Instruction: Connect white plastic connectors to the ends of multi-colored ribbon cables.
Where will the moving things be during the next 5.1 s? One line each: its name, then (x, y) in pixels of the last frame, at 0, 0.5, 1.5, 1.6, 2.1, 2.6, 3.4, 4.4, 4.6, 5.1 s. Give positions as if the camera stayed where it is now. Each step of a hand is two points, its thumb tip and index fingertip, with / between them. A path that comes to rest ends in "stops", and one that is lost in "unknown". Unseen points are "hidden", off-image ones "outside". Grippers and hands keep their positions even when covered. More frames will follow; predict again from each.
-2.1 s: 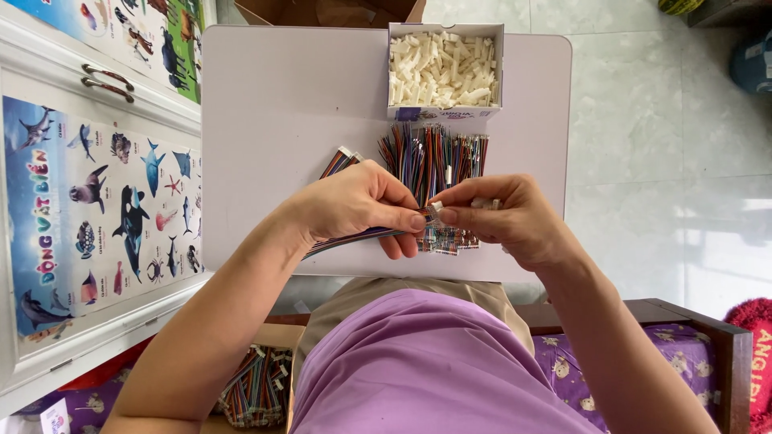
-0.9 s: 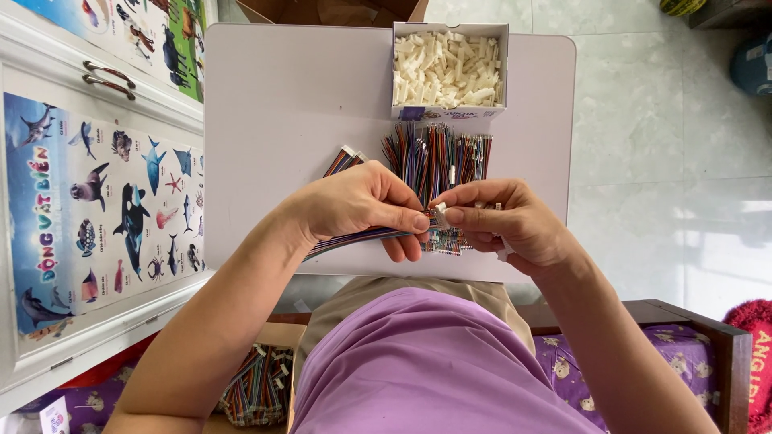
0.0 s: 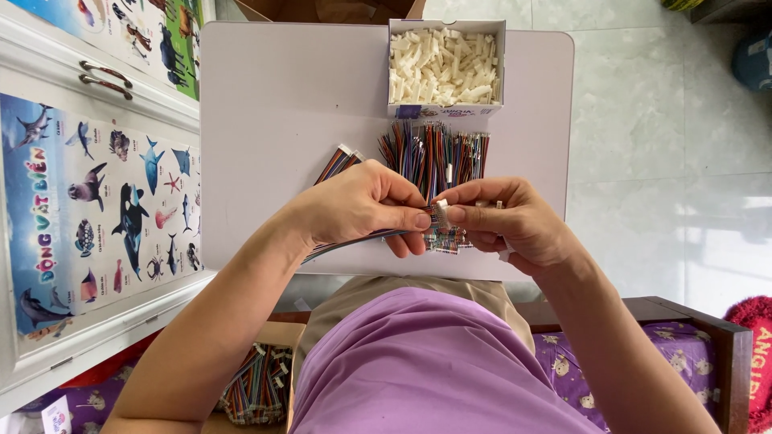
multi-colored ribbon cable: (368, 236) (367, 237) (370, 246) (371, 249) (375, 243) (401, 221) (402, 222) (368, 240) stops
left hand: (429, 220)/(428, 233) (428, 222)/(427, 233) (422, 221)/(420, 237) (420, 222)/(420, 229) (417, 211)/(415, 189) (418, 198)/(412, 195) (416, 210)/(416, 197) (414, 203)/(413, 209) (415, 206)/(414, 209) (422, 208)/(427, 206)
right hand: (457, 211)/(443, 203) (449, 214)/(439, 206) (441, 212)/(434, 206) (443, 210)/(436, 204) (446, 203)/(434, 198) (447, 197)/(437, 193) (446, 198)/(437, 193) (447, 205)/(435, 198) (445, 206)/(435, 199) (449, 199)/(441, 195)

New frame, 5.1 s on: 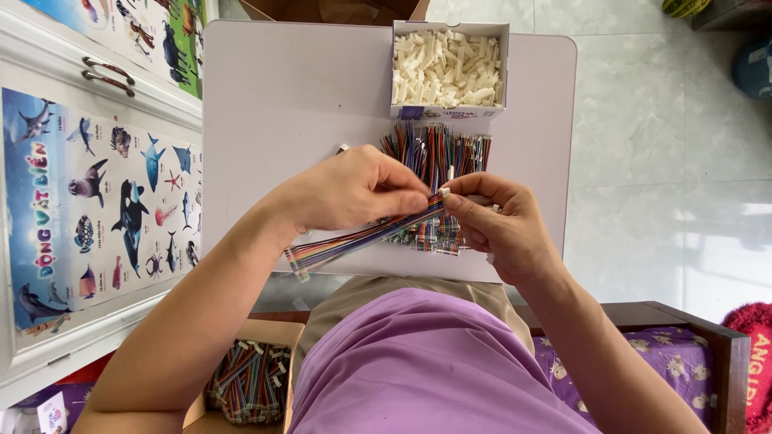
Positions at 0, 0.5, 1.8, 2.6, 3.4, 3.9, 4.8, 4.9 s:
multi-colored ribbon cable: (368, 236) (413, 213) (397, 212) (315, 188) stops
white plastic connector: (445, 193) (441, 193) (433, 199) (346, 156) stops
multi-colored ribbon cable: hidden hidden hidden hidden (416, 184) (426, 243) (421, 251) (420, 252)
handful of white connectors: (492, 210) (485, 210) (475, 212) hidden hidden (510, 224) (506, 226) (508, 235)
left hand: (423, 207)/(428, 205) (420, 201)/(415, 204) (421, 214)/(406, 225) (426, 219)/(408, 210) (433, 202)/(442, 201) (450, 197)/(463, 200) (449, 212)/(461, 215) (449, 213)/(461, 215)
right hand: (450, 198)/(442, 195) (446, 200)/(441, 196) (439, 202)/(435, 199) (453, 209)/(448, 212) (431, 248)/(433, 265) (484, 183)/(457, 196) (484, 172)/(458, 194) (482, 176)/(451, 194)

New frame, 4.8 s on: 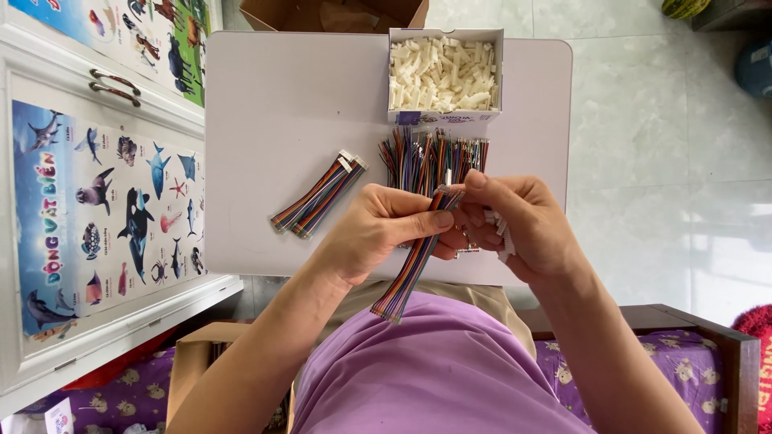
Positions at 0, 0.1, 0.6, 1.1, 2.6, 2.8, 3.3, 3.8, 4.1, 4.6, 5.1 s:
multi-colored ribbon cable: (417, 254) (416, 256) (418, 259) (411, 255) (376, 252) (379, 257) (364, 250) (363, 246) (362, 245) (366, 254) (391, 246)
handful of white connectors: (502, 229) (503, 238) (479, 221) (462, 209) (473, 222) (476, 226) (482, 227) (484, 222) (483, 215) (477, 218) (470, 222)
left hand: (444, 215)/(456, 218) (444, 217)/(456, 218) (451, 215)/(464, 223) (439, 224)/(449, 229) (422, 225)/(429, 233) (428, 237)/(432, 245) (419, 240)/(416, 251) (421, 236)/(419, 248) (423, 233)/(417, 245) (426, 226)/(423, 236) (417, 230)/(413, 248)
right hand: (478, 176)/(453, 197) (476, 180)/(447, 198) (455, 187)/(444, 195) (474, 184)/(444, 170) (448, 213)/(439, 208) (447, 223)/(432, 222) (451, 224)/(439, 221) (451, 222)/(439, 215) (447, 220)/(439, 217) (436, 217)/(434, 216) (433, 225)/(428, 221)

